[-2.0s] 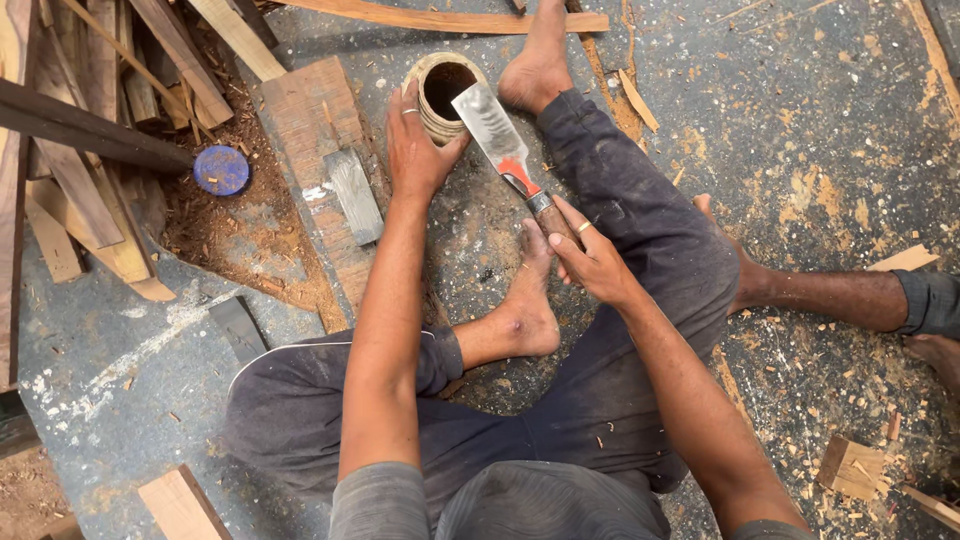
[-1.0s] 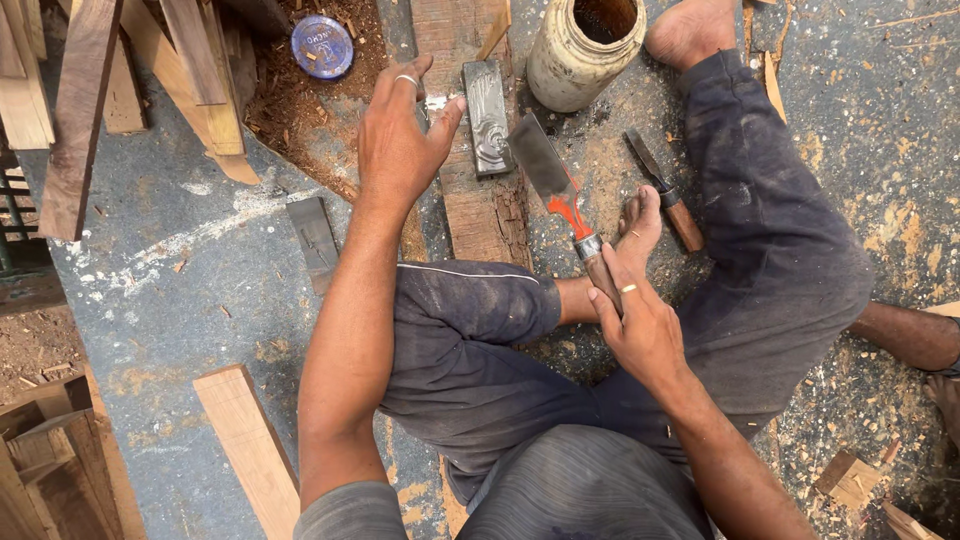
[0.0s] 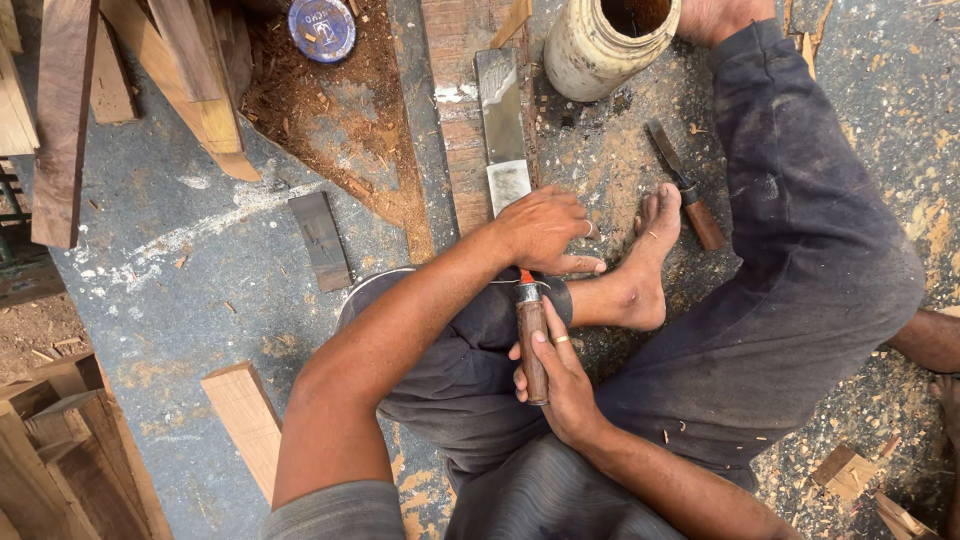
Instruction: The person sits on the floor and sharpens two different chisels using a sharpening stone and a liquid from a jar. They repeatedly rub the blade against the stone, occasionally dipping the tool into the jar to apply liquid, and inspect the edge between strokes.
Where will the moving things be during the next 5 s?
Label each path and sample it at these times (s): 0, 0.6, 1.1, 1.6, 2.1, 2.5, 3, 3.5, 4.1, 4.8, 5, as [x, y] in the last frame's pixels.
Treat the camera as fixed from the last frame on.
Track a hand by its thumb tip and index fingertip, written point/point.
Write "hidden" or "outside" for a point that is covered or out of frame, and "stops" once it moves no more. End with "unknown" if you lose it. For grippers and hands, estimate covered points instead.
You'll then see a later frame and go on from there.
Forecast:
wide chisel with orange neck and wooden handle: [525, 273] [537, 213] [538, 199] [515, 217] [528, 201] [539, 226] [548, 205] [559, 211] [554, 193] [524, 287] [516, 210]
left hand: [595, 274]/[586, 238] [600, 200]/[574, 181] [602, 197]/[574, 181] [585, 201]/[588, 161] [596, 179]/[587, 150] [611, 202]/[604, 164] [596, 189]/[573, 187] [607, 196]/[582, 190] [613, 172]/[585, 173] [578, 259]/[585, 208] [581, 186]/[580, 143]
right hand: [538, 334]/[542, 297] [549, 268]/[563, 235] [552, 260]/[565, 226] [530, 276]/[543, 244] [541, 258]/[555, 227] [554, 284]/[566, 254] [563, 281]/[574, 248] [570, 278]/[582, 245] [571, 263]/[582, 231] [537, 331]/[549, 293] [533, 261]/[543, 228]

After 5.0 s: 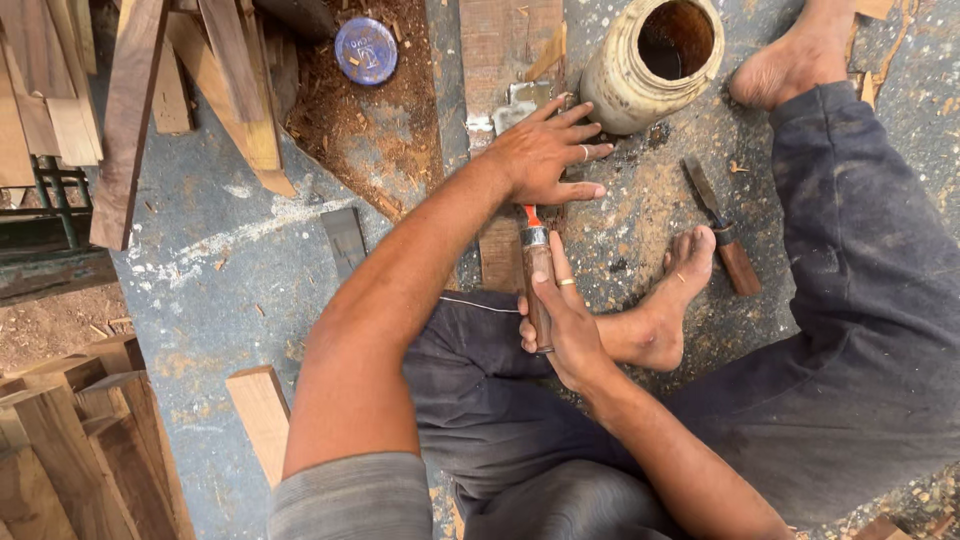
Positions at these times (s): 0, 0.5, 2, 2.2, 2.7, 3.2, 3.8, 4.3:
wide chisel with orange neck and wooden handle: [531, 216] [538, 177] [568, 212] [559, 240] [543, 224] [532, 204] [531, 188] [543, 220]
left hand: [603, 195]/[609, 145] [621, 146]/[572, 132] [641, 175]/[576, 178] [636, 201]/[567, 201] [621, 194]/[565, 184] [611, 187]/[607, 138] [612, 165]/[613, 116] [613, 185]/[571, 175]
right hand: [542, 275]/[559, 236] [549, 245]/[567, 206] [578, 280]/[597, 238] [568, 296]/[589, 252] [553, 282]/[572, 241] [540, 286]/[559, 243] [545, 272]/[564, 235] [556, 287]/[572, 247]

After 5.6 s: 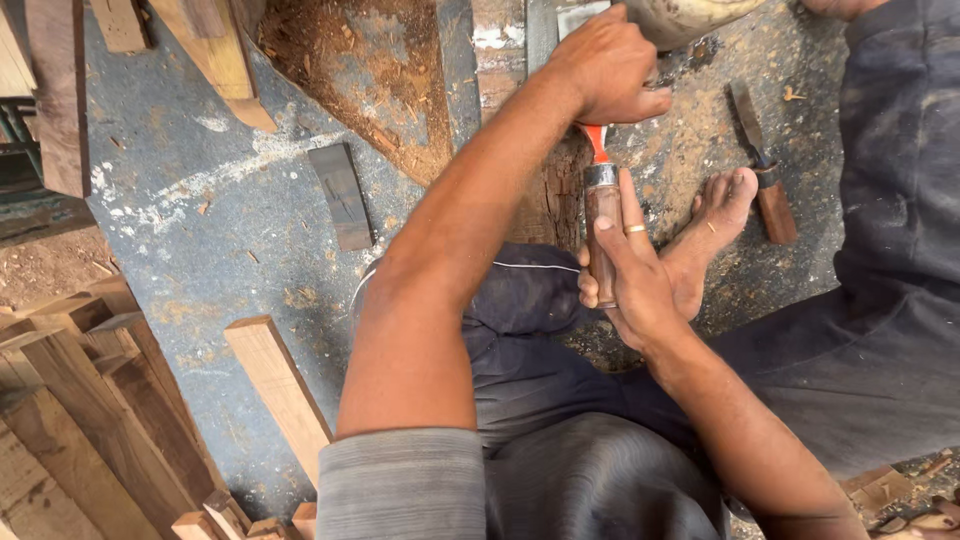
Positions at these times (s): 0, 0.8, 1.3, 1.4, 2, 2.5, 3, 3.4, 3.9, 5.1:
wide chisel with orange neck and wooden handle: [597, 147] [549, 252] [533, 234] [528, 171] [547, 168] [566, 185] [569, 184] [570, 141] [554, 181] [528, 203]
left hand: [671, 102]/[621, 87] [618, 227]/[630, 163] [607, 217]/[624, 140] [608, 158]/[624, 80] [625, 130]/[565, 118] [646, 147]/[580, 136] [639, 145]/[581, 132] [643, 91]/[588, 86] [616, 134]/[568, 133] [608, 179]/[627, 121]
right hand: [602, 228]/[627, 184] [556, 316]/[575, 263] [542, 298]/[563, 247] [537, 263]/[559, 216] [559, 251]/[580, 205] [575, 264]/[596, 217] [583, 265]/[603, 217] [585, 225]/[603, 178] [569, 256]/[590, 209] [556, 255]/[566, 212]

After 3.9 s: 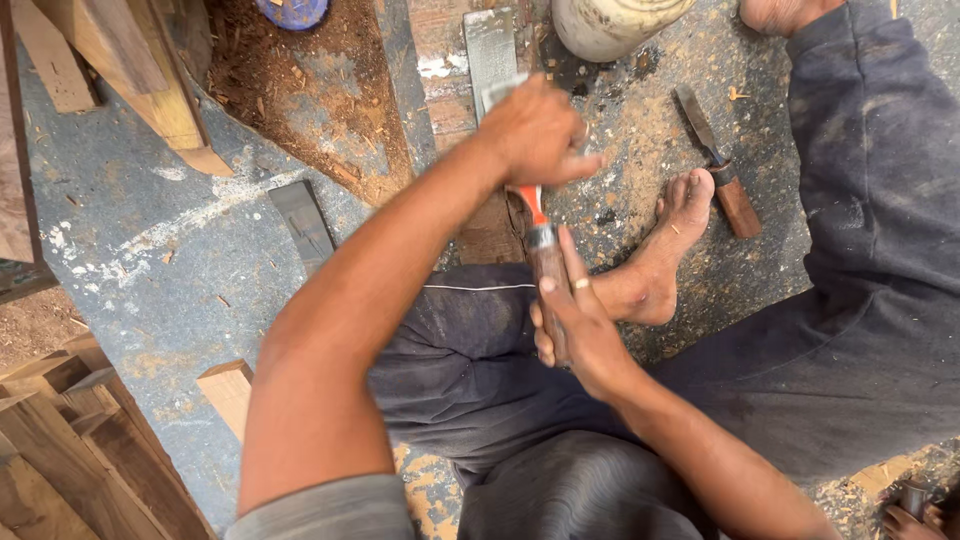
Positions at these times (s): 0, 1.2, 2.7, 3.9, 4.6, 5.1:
wide chisel with orange neck and wooden handle: [533, 202] [508, 225] [589, 295] [591, 425] [754, 339] [719, 281]
left hand: [591, 156]/[545, 155] [584, 200]/[601, 143] [495, 313]/[460, 235] [594, 532]/[624, 474] [457, 441]/[447, 336] [518, 359]/[501, 229]
right hand: [549, 277]/[569, 229] [536, 277]/[546, 233] [616, 464]/[571, 383] [567, 431]/[550, 392] [855, 337]/[878, 314] [851, 189]/[848, 185]

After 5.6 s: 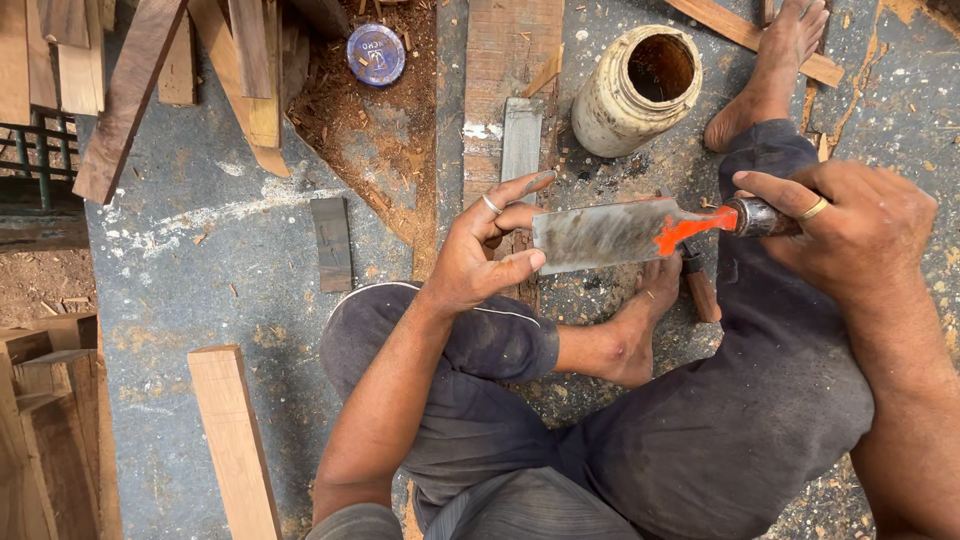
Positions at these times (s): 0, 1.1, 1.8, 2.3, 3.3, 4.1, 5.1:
wide chisel with orange neck and wooden handle: [678, 229] [683, 239] [678, 251] [724, 177] [723, 181] [749, 145] [698, 238]
dirty off-white plastic jar: [636, 90] [636, 90] [636, 90] [636, 90] [636, 90] [636, 90] [647, 130]
light gray rectangular sharpening stone: [521, 144] [521, 144] [521, 144] [521, 144] [522, 112] [514, 158] [504, 146]
left hand: [541, 261]/[539, 171] [550, 266]/[544, 175] [545, 257]/[549, 180] [535, 181]/[469, 122] [538, 135]/[488, 101] [535, 144]/[474, 75] [638, 199]/[653, 113]
right hand: [754, 209]/[743, 177] [761, 215]/[753, 190] [759, 228]/[741, 197] [765, 184]/[798, 164] [764, 204]/[802, 177] [778, 186]/[816, 165] [714, 315]/[736, 280]

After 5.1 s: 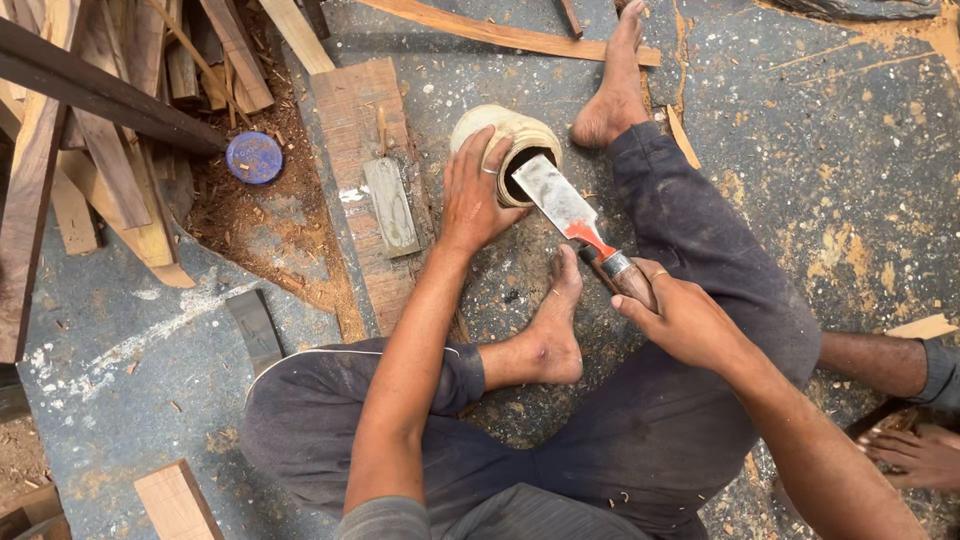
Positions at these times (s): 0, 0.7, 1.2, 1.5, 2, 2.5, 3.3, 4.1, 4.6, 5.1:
wide chisel with orange neck and wooden handle: [583, 233] [564, 224] [561, 224] [553, 216] [555, 206] [555, 253] [486, 278] [437, 333] [435, 253] [423, 239]
dirty off-white plastic jar: [504, 152] [523, 168] [524, 167] [510, 162] [503, 164] [476, 139] stops
left hand: [530, 211]/[505, 135] [544, 242]/[560, 193] [545, 240]/[568, 199] [543, 223]/[531, 164] [537, 219]/[510, 151] [466, 193]/[435, 150] [295, 489]/[280, 472] [489, 326]/[484, 306] [483, 226]/[460, 227] [469, 213]/[448, 213]
right hand: [618, 301]/[633, 259] [580, 268]/[598, 247] [570, 266]/[593, 232] [573, 276]/[591, 239] [580, 267]/[595, 227] [588, 326]/[600, 277] [541, 337]/[533, 286] [453, 391]/[465, 351] [444, 298]/[463, 270] [438, 290]/[455, 261]

